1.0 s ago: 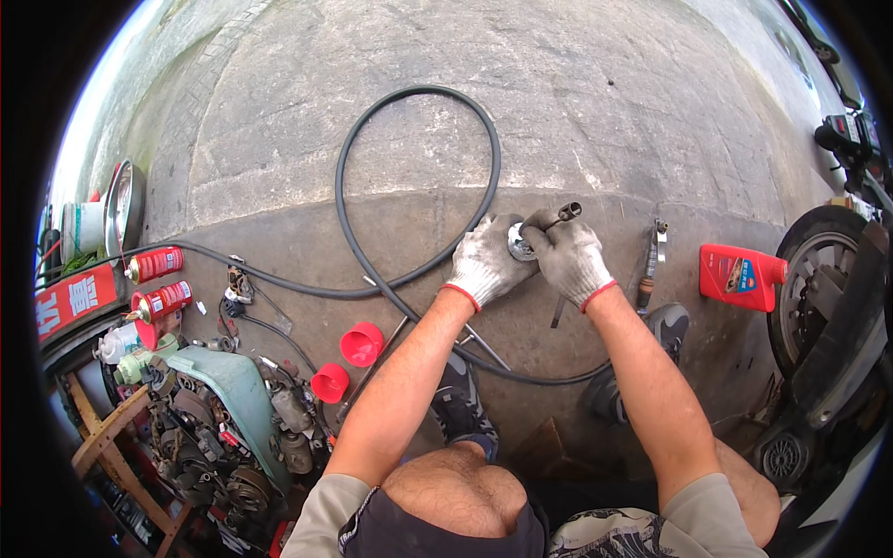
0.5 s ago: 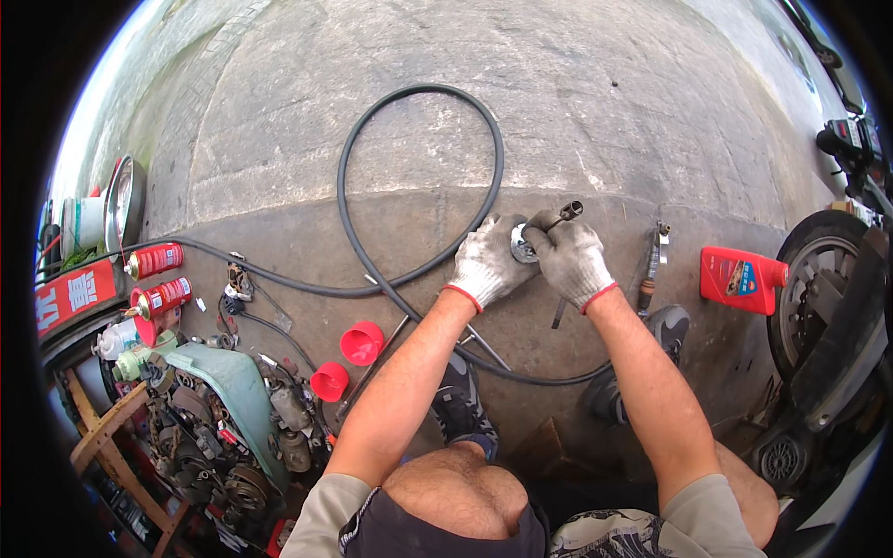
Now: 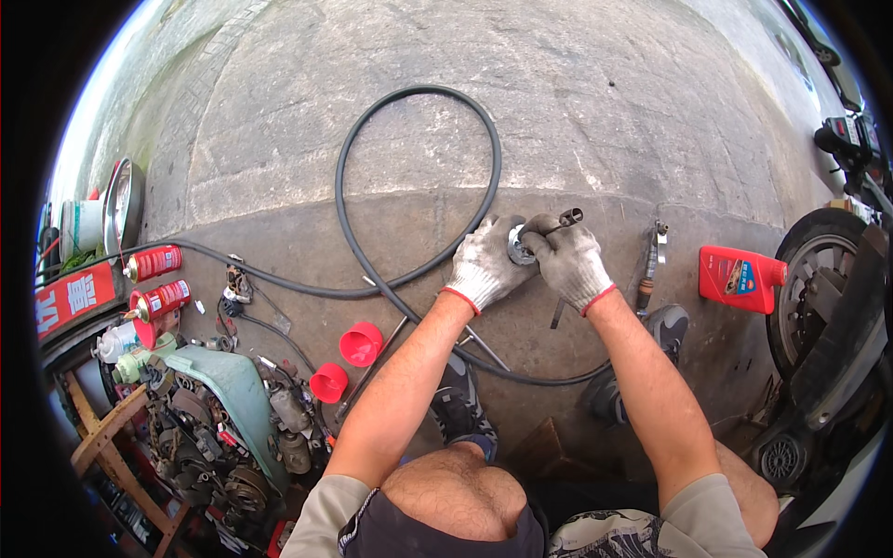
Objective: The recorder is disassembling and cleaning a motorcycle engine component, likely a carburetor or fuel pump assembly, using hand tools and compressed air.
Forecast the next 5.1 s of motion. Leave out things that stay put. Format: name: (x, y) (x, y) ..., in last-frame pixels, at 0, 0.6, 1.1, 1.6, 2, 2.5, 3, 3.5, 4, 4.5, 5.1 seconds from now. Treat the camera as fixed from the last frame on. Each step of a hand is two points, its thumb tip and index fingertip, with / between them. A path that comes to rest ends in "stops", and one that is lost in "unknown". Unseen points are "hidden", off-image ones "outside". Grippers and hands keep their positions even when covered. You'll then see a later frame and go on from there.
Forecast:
round metal fuel pump: (520, 246) (520, 245) (516, 240) (504, 257) (509, 260) stops
thin metal tool with socket end: (562, 222) (562, 219) (622, 251) (582, 281) (575, 271) (574, 267) (577, 264) (578, 262) (587, 264) (573, 260) (573, 258)
left hand: (534, 261)/(519, 221) (535, 263)/(520, 221) (517, 236)/(528, 238) (484, 238)/(525, 243) (489, 234)/(526, 253) stops
right hand: (530, 234)/(530, 238) (531, 237)/(533, 236) (596, 236)/(582, 231) (533, 263)/(525, 261) (524, 263)/(520, 260) (523, 260)/(518, 262) (531, 259)/(526, 260) (531, 263)/(523, 261) (542, 256)/(535, 256) (534, 258)/(528, 254) (531, 256)/(526, 256)

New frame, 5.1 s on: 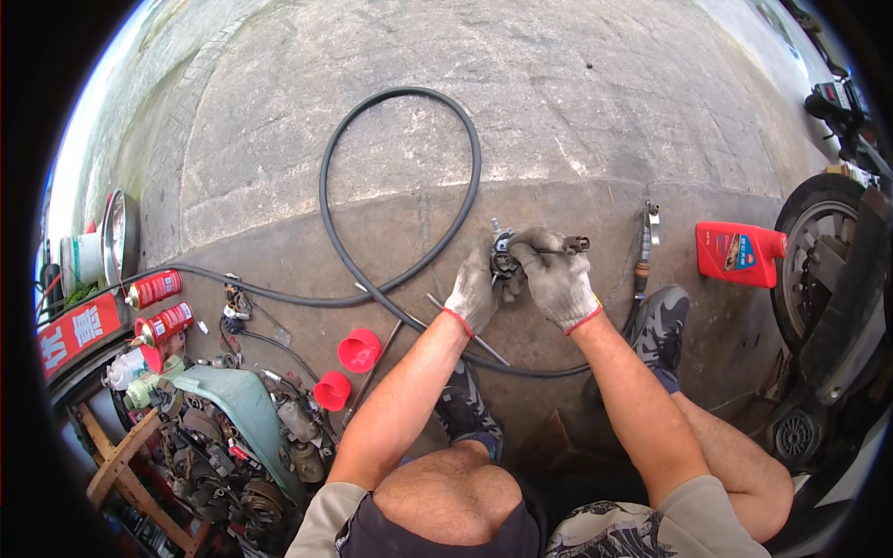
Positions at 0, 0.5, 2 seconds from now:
round metal fuel pump: (504, 255) (504, 253) (476, 233)
thin metal tool with socket end: (565, 247) (571, 251) (594, 264)
left hand: (481, 229)/(519, 249) (481, 227)/(520, 248) (443, 211)/(489, 210)
right hand: (519, 249)/(514, 249) (523, 243)/(517, 242) (649, 240)/(655, 230)

